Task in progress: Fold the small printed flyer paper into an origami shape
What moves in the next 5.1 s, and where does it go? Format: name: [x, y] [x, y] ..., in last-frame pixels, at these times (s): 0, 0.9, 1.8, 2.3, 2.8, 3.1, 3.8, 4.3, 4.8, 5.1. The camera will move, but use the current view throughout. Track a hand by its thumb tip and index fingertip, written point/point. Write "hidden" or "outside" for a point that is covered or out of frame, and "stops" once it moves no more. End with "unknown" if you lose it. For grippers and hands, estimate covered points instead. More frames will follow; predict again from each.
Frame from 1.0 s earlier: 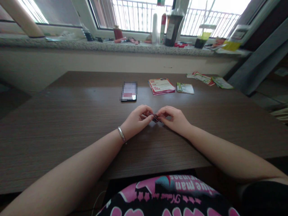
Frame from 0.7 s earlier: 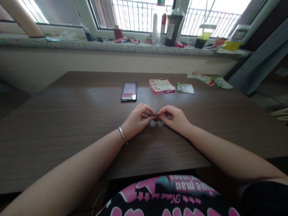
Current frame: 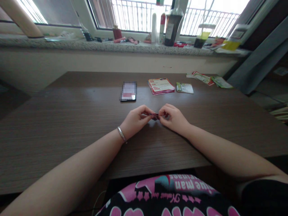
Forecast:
left hand: [154, 117]/[153, 116] [155, 117]/[156, 117] [154, 116]/[156, 117] [154, 116]/[157, 117] [152, 113]/[155, 116] [155, 114]/[152, 107] [158, 120]/[157, 119] [158, 120]/[156, 122] stops
right hand: [161, 118]/[161, 118] [159, 116]/[158, 116] [159, 117]/[160, 119] [158, 118]/[159, 118] [157, 118]/[159, 115] [158, 116]/[161, 115] [156, 117]/[158, 113] [155, 118]/[157, 117] stops

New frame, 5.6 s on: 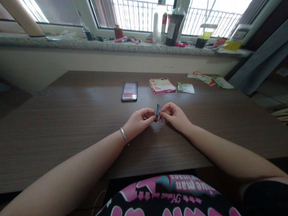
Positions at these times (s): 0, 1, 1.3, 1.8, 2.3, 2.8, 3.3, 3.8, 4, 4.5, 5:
small folded printed flyer paper: [158, 113] [156, 115] [156, 117] [156, 119] [158, 122] [159, 126] [157, 121] stops
left hand: [158, 118]/[157, 116] [156, 116]/[154, 112] [157, 117]/[154, 117] [157, 118]/[154, 117] [159, 122]/[155, 121] [159, 126]/[157, 124] [159, 122]/[155, 121] [159, 124]/[157, 119] stops
right hand: [159, 114]/[163, 112] [158, 118]/[157, 116] [158, 117]/[157, 115] [161, 118]/[158, 118] [160, 120]/[158, 119] [159, 123]/[160, 119] [160, 120]/[162, 118] [160, 118]/[158, 112] [160, 118]/[158, 111] [162, 118]/[160, 115] [163, 118]/[162, 118]

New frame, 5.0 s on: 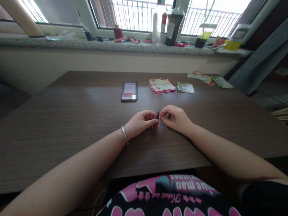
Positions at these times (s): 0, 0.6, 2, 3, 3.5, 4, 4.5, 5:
small folded printed flyer paper: [157, 120] [156, 120] [153, 117] [153, 116] stops
left hand: [159, 122]/[158, 121] [160, 122]/[156, 123] [160, 117]/[156, 122] [160, 117]/[155, 121] [159, 117]/[155, 121] [159, 116]/[155, 120] [157, 114]/[153, 122] [156, 115]/[155, 114]
right hand: [163, 118]/[162, 118] [161, 119]/[161, 120] [159, 120]/[159, 121] [160, 119]/[160, 120] [159, 119]/[160, 121] [157, 119]/[159, 119] [158, 116]/[158, 117] [154, 120]/[157, 120]

